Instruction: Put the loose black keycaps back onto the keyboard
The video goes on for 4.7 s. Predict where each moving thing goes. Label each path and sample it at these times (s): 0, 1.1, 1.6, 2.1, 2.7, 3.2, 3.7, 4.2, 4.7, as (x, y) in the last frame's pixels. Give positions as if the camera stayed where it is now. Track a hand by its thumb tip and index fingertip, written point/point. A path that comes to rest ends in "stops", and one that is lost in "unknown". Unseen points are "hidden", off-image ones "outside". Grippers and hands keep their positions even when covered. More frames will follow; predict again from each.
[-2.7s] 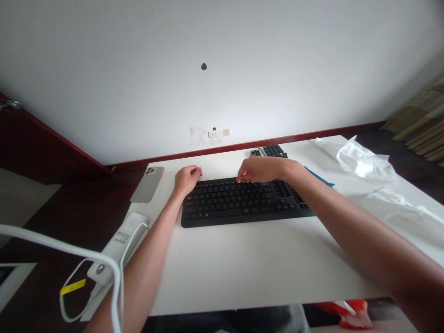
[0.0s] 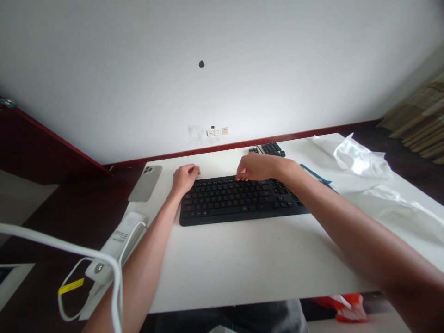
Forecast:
left hand: (198, 167)/(199, 176) (197, 168)/(199, 176) (197, 168)/(199, 176) (197, 167)/(199, 176) (197, 167)/(199, 176) (185, 163)/(197, 169) (206, 192)/(212, 186) (204, 183)/(211, 185) (203, 173)/(208, 186)
right hand: (244, 177)/(239, 182) (218, 175)/(217, 180) (215, 182)/(222, 187) (214, 181)/(226, 187) (216, 181)/(223, 188) (219, 182)/(227, 189) (220, 183)/(221, 186) stops

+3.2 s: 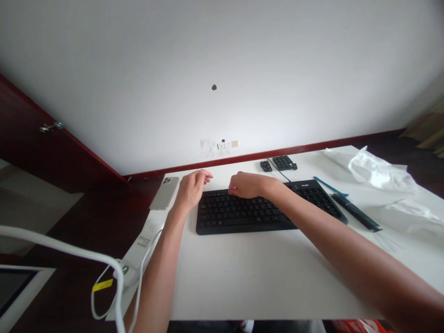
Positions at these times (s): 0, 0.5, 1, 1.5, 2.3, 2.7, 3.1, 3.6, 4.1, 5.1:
left hand: (203, 174)/(212, 180) (221, 201)/(226, 196) (219, 193)/(225, 196) (218, 184)/(222, 196) (220, 187)/(224, 197) (222, 188)/(225, 198) (221, 190)/(225, 199) (223, 192)/(225, 199) (222, 190)/(225, 196) (222, 193)/(223, 200)
right hand: (233, 192)/(241, 199) (234, 193)/(234, 197) (235, 194)/(234, 196) (236, 194)/(236, 196) (235, 195)/(234, 196) (240, 189)/(231, 192) (238, 190)/(232, 196) (238, 193)/(231, 196) (238, 188)/(230, 194) (237, 187)/(229, 192)

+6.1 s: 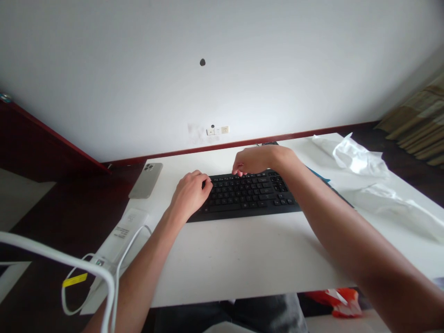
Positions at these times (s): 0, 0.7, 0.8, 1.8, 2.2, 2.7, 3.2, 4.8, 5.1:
right hand: (245, 172)/(236, 177) (226, 173)/(217, 179) (225, 174)/(216, 179) (225, 179)/(216, 185) (225, 177)/(217, 185) (248, 167)/(237, 174) (246, 175)/(235, 179) (259, 174)/(257, 176) (240, 172)/(224, 172)

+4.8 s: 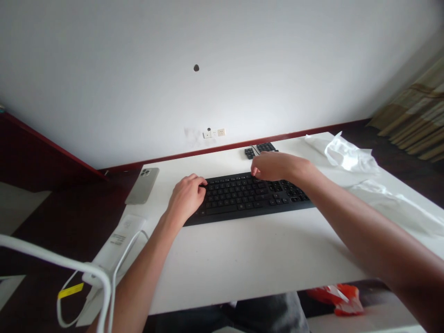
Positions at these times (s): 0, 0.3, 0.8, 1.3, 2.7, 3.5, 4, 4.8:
left hand: (200, 187)/(208, 186) (200, 187)/(208, 186) (200, 187)/(208, 186) (200, 186)/(207, 186) (200, 187)/(208, 186) (196, 178)/(202, 179) (188, 174)/(192, 175) (188, 175)/(193, 175)
right hand: (255, 174)/(253, 177) (236, 174)/(221, 174) (220, 190)/(215, 187) (212, 193)/(213, 189) (238, 184)/(232, 180) (236, 183)/(231, 179) (259, 155)/(254, 152) (251, 162)/(249, 160)

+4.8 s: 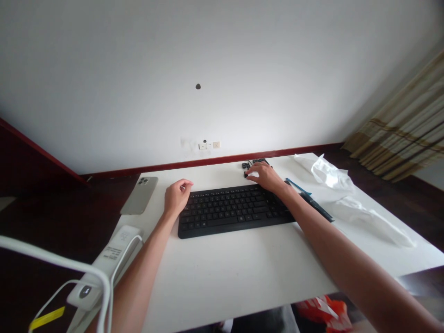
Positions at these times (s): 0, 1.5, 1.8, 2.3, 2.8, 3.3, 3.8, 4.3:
small black keycap: (246, 175) (271, 197) stops
left hand: (189, 186)/(193, 186) (233, 233)/(237, 192) stops
right hand: (248, 176)/(246, 174) (276, 202)/(269, 196) (275, 202)/(269, 197) (273, 202)/(268, 200) (273, 203)/(269, 201) (276, 201)/(268, 194) stops

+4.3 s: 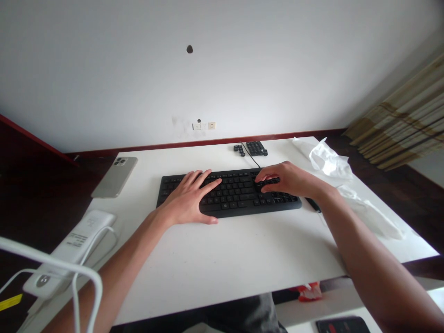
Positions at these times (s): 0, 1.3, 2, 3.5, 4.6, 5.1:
small black keycap: hidden (242, 154) (242, 154) (242, 154) (239, 157) (253, 174)
right hand: (262, 189)/(256, 183) (256, 185)/(249, 169) (256, 186)/(249, 170) (244, 149)/(236, 146) (241, 159)/(237, 158) (259, 179)/(254, 177)

